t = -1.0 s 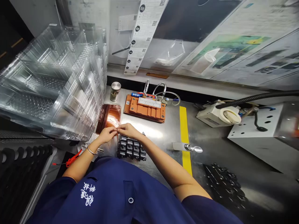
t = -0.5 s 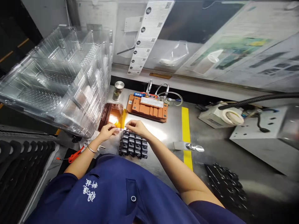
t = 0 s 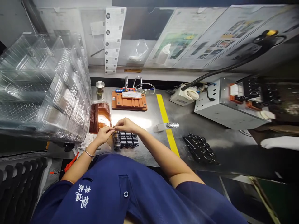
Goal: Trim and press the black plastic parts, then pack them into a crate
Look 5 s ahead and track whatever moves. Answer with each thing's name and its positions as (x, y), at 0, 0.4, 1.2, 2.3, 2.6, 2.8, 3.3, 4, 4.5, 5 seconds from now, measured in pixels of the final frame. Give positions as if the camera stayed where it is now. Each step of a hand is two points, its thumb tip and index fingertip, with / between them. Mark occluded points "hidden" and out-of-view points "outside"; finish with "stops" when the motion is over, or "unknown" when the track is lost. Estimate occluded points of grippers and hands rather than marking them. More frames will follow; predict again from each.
amber film strip: (114, 129) (143, 120) (154, 117) (151, 100) (139, 98) (137, 96) stops
left hand: (113, 130)/(114, 130) (95, 121)/(96, 121) (133, 109)/(134, 105) (143, 100)/(141, 106) (129, 98)/(126, 100) (129, 96)/(124, 98) stops
right hand: (115, 128)/(116, 129) (150, 120)/(151, 123) (158, 123)/(154, 123) (159, 102)/(157, 103) (146, 99)/(146, 100) (144, 99)/(146, 99) stops

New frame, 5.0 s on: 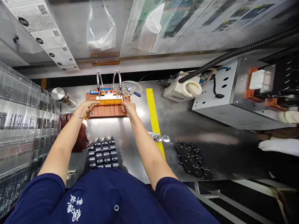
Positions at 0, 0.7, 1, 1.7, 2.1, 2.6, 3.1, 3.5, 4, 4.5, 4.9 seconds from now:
black plastic part: (113, 152) (113, 152) (113, 152) (114, 152) (114, 135) (114, 111) (111, 104) stops
blue-handled valve lever: (137, 94) (137, 94) (137, 94) (137, 94) (137, 94) (137, 94) (137, 94) (137, 94) (138, 88) (135, 95) (138, 88)
left hand: (101, 103)/(95, 103) (100, 104)/(97, 105) (99, 105)/(97, 106) (98, 104)/(97, 107) (99, 104)/(97, 107) (94, 104)/(95, 106) (105, 110)/(108, 106) (104, 114)/(107, 107) (105, 114)/(107, 107) unknown
right hand: (121, 104)/(123, 104) (121, 104)/(123, 104) (121, 103)/(123, 104) (111, 151)/(114, 144) unknown

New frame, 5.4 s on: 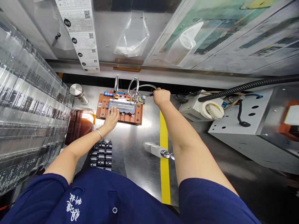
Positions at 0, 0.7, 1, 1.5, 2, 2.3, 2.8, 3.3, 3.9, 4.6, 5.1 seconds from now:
amber film strip: hidden hidden hidden hidden hidden hidden hidden hidden (78, 140) (71, 150) (70, 157)
black plastic part: (122, 107) (121, 107) (121, 107) (122, 106) (113, 143) (105, 152) outside outside stops
left hand: (115, 117)/(118, 110) (115, 116)/(118, 110) (115, 116)/(118, 109) (110, 105)/(106, 102) (91, 159)/(98, 158) (77, 181)/(83, 178) unknown
right hand: (157, 94)/(155, 95) (153, 90)/(150, 91) (152, 91)/(151, 93) (133, 109)/(136, 104) (123, 153)/(122, 144) (87, 215)/(83, 195) (86, 159)/(86, 153) (76, 148)/(76, 142) (75, 157)/(75, 154) (70, 152)/(72, 153) (64, 165)/(72, 161)

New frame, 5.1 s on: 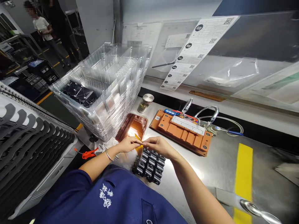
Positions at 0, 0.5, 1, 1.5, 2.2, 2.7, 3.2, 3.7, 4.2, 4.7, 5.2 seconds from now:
amber film strip: (139, 143) (190, 157) (203, 173) (227, 169) (236, 155) (201, 133) (200, 126) (203, 127) (199, 128) stops
right hand: (141, 144)/(141, 147) (207, 165)/(209, 167) (213, 184)/(208, 184) (224, 179)/(213, 175) (229, 171)/(218, 168) (215, 142)/(213, 143) (210, 140)/(211, 142) (212, 140)/(212, 142) (208, 139)/(211, 141) (207, 138)/(211, 141) (207, 138)/(209, 143)

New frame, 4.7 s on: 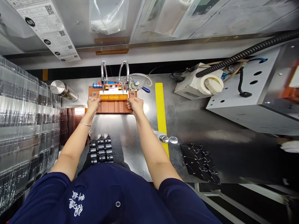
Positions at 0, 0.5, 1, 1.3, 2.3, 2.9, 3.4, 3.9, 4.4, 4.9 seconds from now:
black plastic part: (108, 149) (108, 149) (112, 126) (115, 110) (114, 100) (114, 99) (114, 98) (114, 106) (106, 142) hidden
blue-handled valve lever: (146, 90) (146, 90) (146, 90) (146, 90) hidden (144, 79) (144, 81) stops
left hand: (101, 98)/(98, 101) (101, 99)/(100, 99) (97, 109)/(97, 109) (105, 115)/(107, 112) (108, 108)/(111, 102) (108, 109)/(110, 101) (110, 106)/(110, 103) (102, 109)/(97, 105) (83, 166)/(91, 163) unknown

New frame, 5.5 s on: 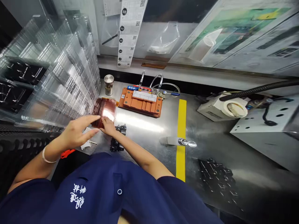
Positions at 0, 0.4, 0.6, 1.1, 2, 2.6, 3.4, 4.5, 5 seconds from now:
amber film strip: hidden hidden hidden (106, 120) (108, 123) (118, 123) (200, 212) outside outside
clear film backing strip: hidden hidden hidden (103, 133) (107, 126) (107, 132) (130, 184) hidden hidden
left hand: (93, 130)/(98, 117) (98, 120)/(97, 122) unknown
right hand: (103, 130)/(103, 120) (105, 130)/(105, 124) (104, 132)/(103, 122) (106, 135)/(103, 134) (109, 128)/(107, 131) (124, 123)/(124, 125) outside outside outside

